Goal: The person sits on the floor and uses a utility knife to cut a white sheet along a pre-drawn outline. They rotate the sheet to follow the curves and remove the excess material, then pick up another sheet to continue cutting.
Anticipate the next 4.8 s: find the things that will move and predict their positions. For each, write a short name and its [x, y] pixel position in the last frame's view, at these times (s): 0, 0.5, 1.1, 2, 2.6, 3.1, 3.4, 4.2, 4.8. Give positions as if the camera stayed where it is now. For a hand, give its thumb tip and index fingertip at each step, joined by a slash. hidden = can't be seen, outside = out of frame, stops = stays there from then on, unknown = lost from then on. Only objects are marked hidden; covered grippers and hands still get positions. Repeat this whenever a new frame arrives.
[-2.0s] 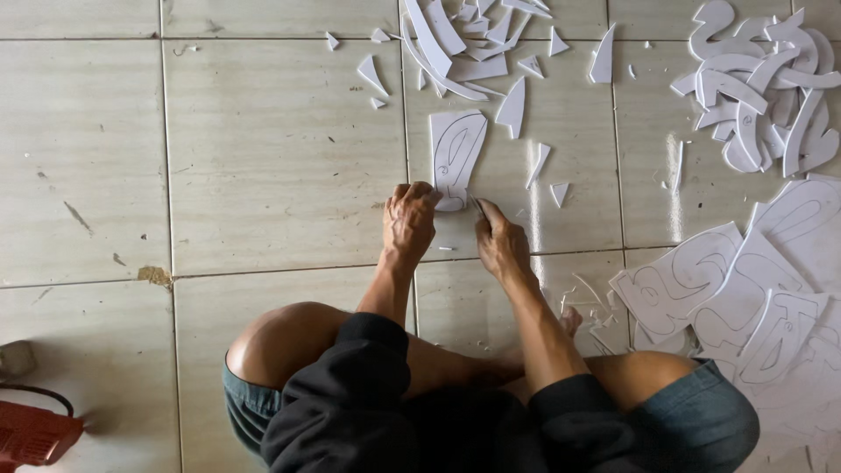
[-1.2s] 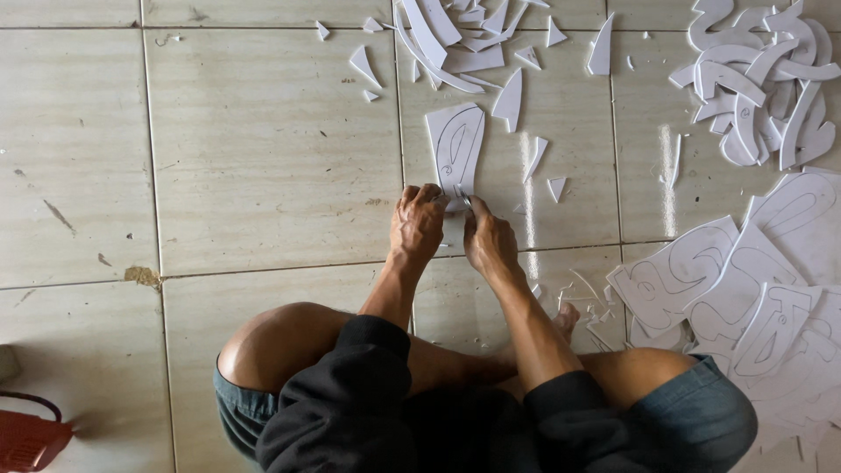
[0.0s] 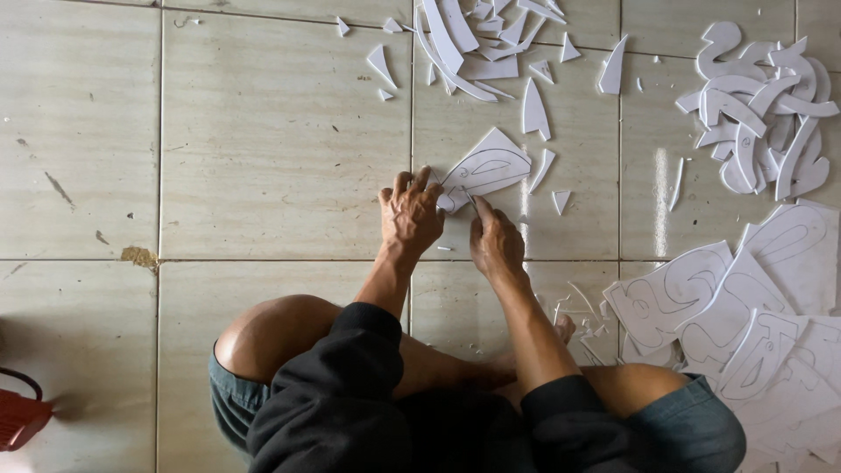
white sheet with drawn outline: [478, 168] [484, 172] [485, 174] [479, 169] [478, 169] [477, 168] [478, 170] [460, 153] [460, 153]
left hand: [443, 215]/[440, 195] [450, 217]/[440, 193] [447, 215]/[443, 184] [446, 211]/[439, 176] [445, 209]/[439, 176] [445, 210]/[439, 176] [446, 208]/[439, 174] [454, 219]/[449, 202] [452, 216]/[456, 195]
right hand: [478, 220]/[473, 198] [474, 219]/[470, 201] [478, 220]/[470, 204] [485, 227]/[480, 213] [473, 212]/[468, 205] [474, 213]/[468, 204] [480, 224]/[472, 218] [480, 217]/[476, 204] [482, 215]/[476, 205]

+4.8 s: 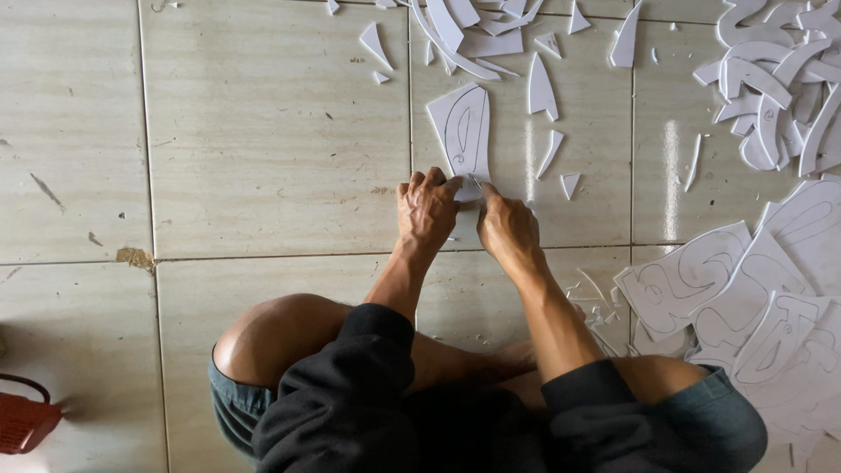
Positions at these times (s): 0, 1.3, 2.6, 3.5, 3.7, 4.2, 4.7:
white sheet with drawn outline: [463, 138] [465, 132] [463, 135] [476, 145] [497, 156] [494, 163] [498, 157]
utility knife: [481, 187] [492, 181] [478, 184] [488, 204] [489, 211] [490, 196] [476, 196]
left hand: [456, 205]/[459, 183] [453, 208]/[459, 186] [454, 208]/[459, 186] [445, 207]/[462, 192] [448, 207]/[462, 197] [435, 192]/[444, 163] [456, 200]/[451, 161]
right hand: [487, 204]/[481, 193] [497, 208]/[490, 195] [490, 204]/[483, 201] [499, 219]/[496, 223] [490, 227]/[491, 229] [493, 208]/[483, 207] [478, 209]/[471, 198]

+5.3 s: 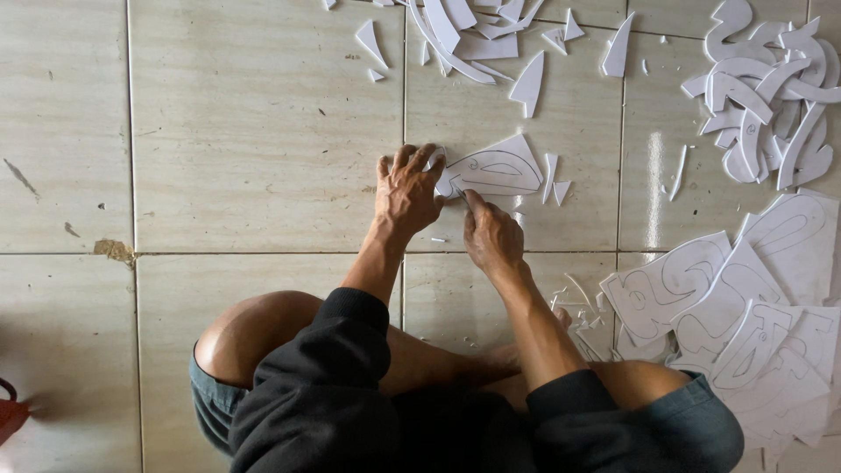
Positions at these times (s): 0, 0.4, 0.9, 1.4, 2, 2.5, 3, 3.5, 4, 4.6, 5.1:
white sheet with drawn outline: [488, 169] [488, 168] [487, 168] [489, 169] [485, 161] [484, 159] [485, 159] [490, 148] [471, 144] [482, 117] [503, 134]
utility knife: [464, 196] [463, 193] [460, 192] [466, 203] [464, 192] [458, 189] [459, 192] [498, 196] [509, 188] [525, 167] [524, 197]
left hand: [441, 201]/[443, 159] [442, 201]/[443, 159] [439, 201]/[442, 162] [445, 201]/[444, 160] [443, 197]/[441, 156] [443, 198]/[439, 157] [441, 197]/[438, 157] [439, 194]/[440, 164] [461, 213]/[453, 189] [475, 174]/[467, 157] [484, 182]/[480, 164]
right hand: [470, 213]/[464, 194] [468, 212]/[462, 194] [470, 214]/[461, 201] [477, 227]/[467, 210] [468, 211]/[464, 195] [467, 211]/[460, 191] [471, 219]/[462, 202] [493, 211]/[485, 206] [482, 195]/[490, 195] [505, 173]/[506, 171] [516, 181]/[511, 176]

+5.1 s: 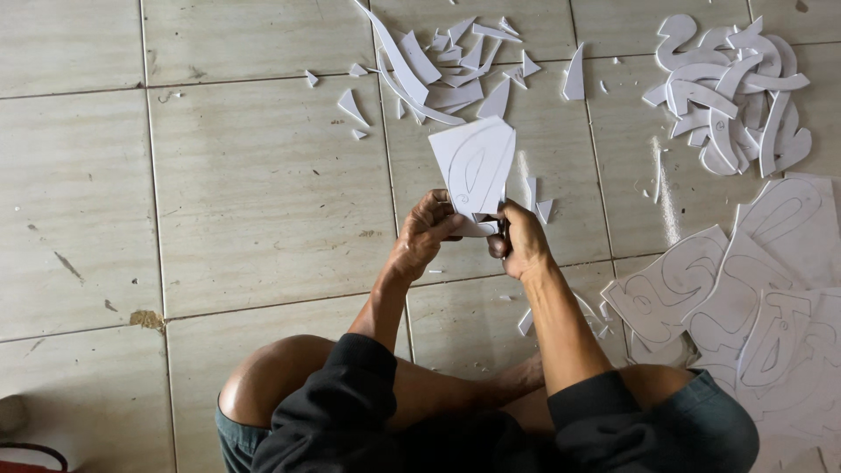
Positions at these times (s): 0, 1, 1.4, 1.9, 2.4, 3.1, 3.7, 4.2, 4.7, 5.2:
white sheet with drawn outline: [473, 171] [444, 147] [431, 159] [436, 176] [435, 173] [436, 175] [420, 168] [432, 175] [432, 176] [413, 170]
utility knife: [503, 223] [513, 190] [491, 201] [451, 223] [449, 224] [446, 226] [461, 231] [443, 224] [441, 226] [474, 229]
small white rectangular offcut: hidden [491, 206] [466, 208] stops
left hand: [463, 215]/[457, 200] [449, 202]/[444, 185] [428, 203]/[417, 184] [421, 232]/[426, 216] [421, 232]/[427, 216] [420, 233]/[426, 221] [412, 225]/[419, 215] stops
right hand: [493, 210]/[489, 206] [501, 192]/[493, 197] [491, 208]/[485, 213] [457, 241]/[451, 227] [454, 242]/[447, 227] [460, 241]/[448, 232] [470, 248]/[466, 240] [452, 237]/[448, 235] [457, 242]/[445, 236] [477, 247]/[477, 241]

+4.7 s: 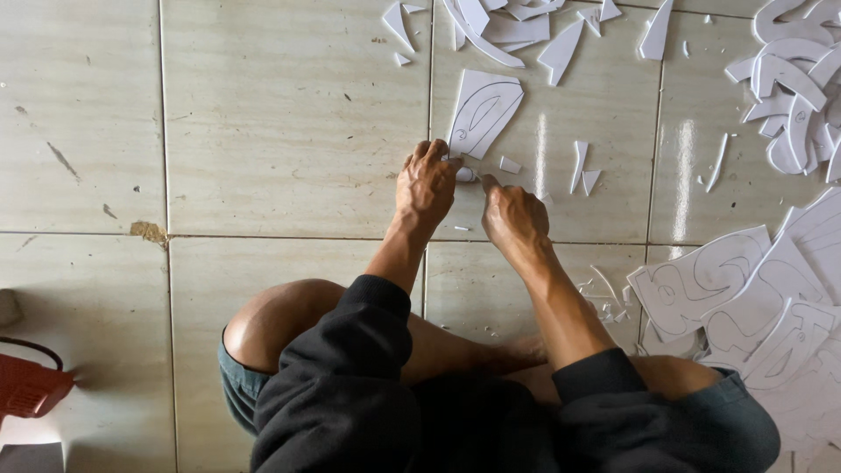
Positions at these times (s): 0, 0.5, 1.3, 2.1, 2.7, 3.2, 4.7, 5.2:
white sheet with drawn outline: [480, 120] [459, 110] [450, 112] [468, 122] [443, 117] [445, 115] [425, 130] [427, 128]
utility knife: [481, 179] [516, 188] [485, 174] [488, 197] [489, 181] [488, 175] stops
left hand: [444, 174]/[460, 169] [446, 178]/[458, 168] [457, 183]/[457, 169] [455, 192]/[460, 181] [459, 187]/[457, 174] stops
right hand: [497, 199]/[483, 191] [516, 208]/[515, 201] [497, 195]/[489, 190] [500, 226]/[493, 216] [491, 200]/[491, 191] [496, 196]/[490, 194] [491, 190]/[490, 193] [497, 198]/[492, 195]

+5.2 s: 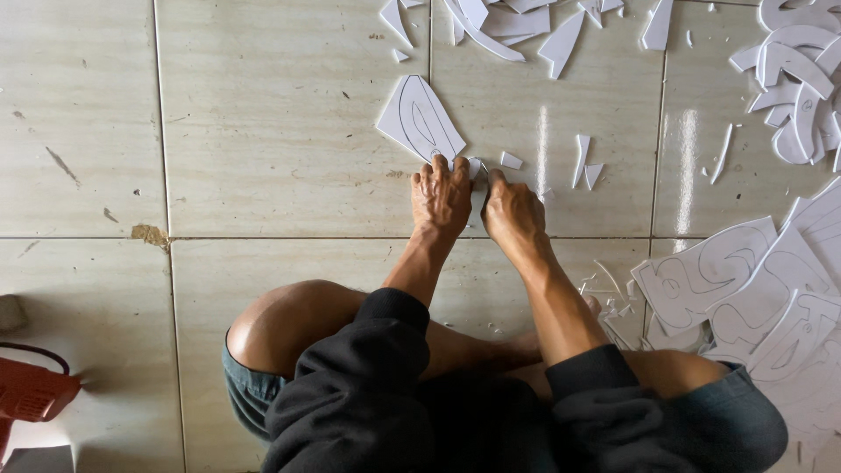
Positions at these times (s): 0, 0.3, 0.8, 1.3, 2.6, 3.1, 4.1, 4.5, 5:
white sheet with drawn outline: [426, 126] [431, 125] [428, 131] [440, 137] [434, 159] stops
utility knife: [488, 172] [489, 185] [502, 197] [529, 190] [495, 179] [488, 177] [491, 189] [496, 185] [490, 169]
left hand: [463, 185]/[458, 170] [463, 186]/[460, 173] [468, 186]/[460, 171] [443, 175]/[448, 138] [463, 177]/[466, 148] [458, 176]/[466, 148] [462, 175]/[464, 145] stops
right hand: [498, 196]/[493, 193] [497, 208]/[493, 200] [505, 216]/[503, 215] [512, 212]/[520, 205] [492, 194]/[491, 182] [496, 199]/[492, 195] [498, 216]/[496, 211] [495, 201]/[494, 199] [489, 184]/[489, 182]

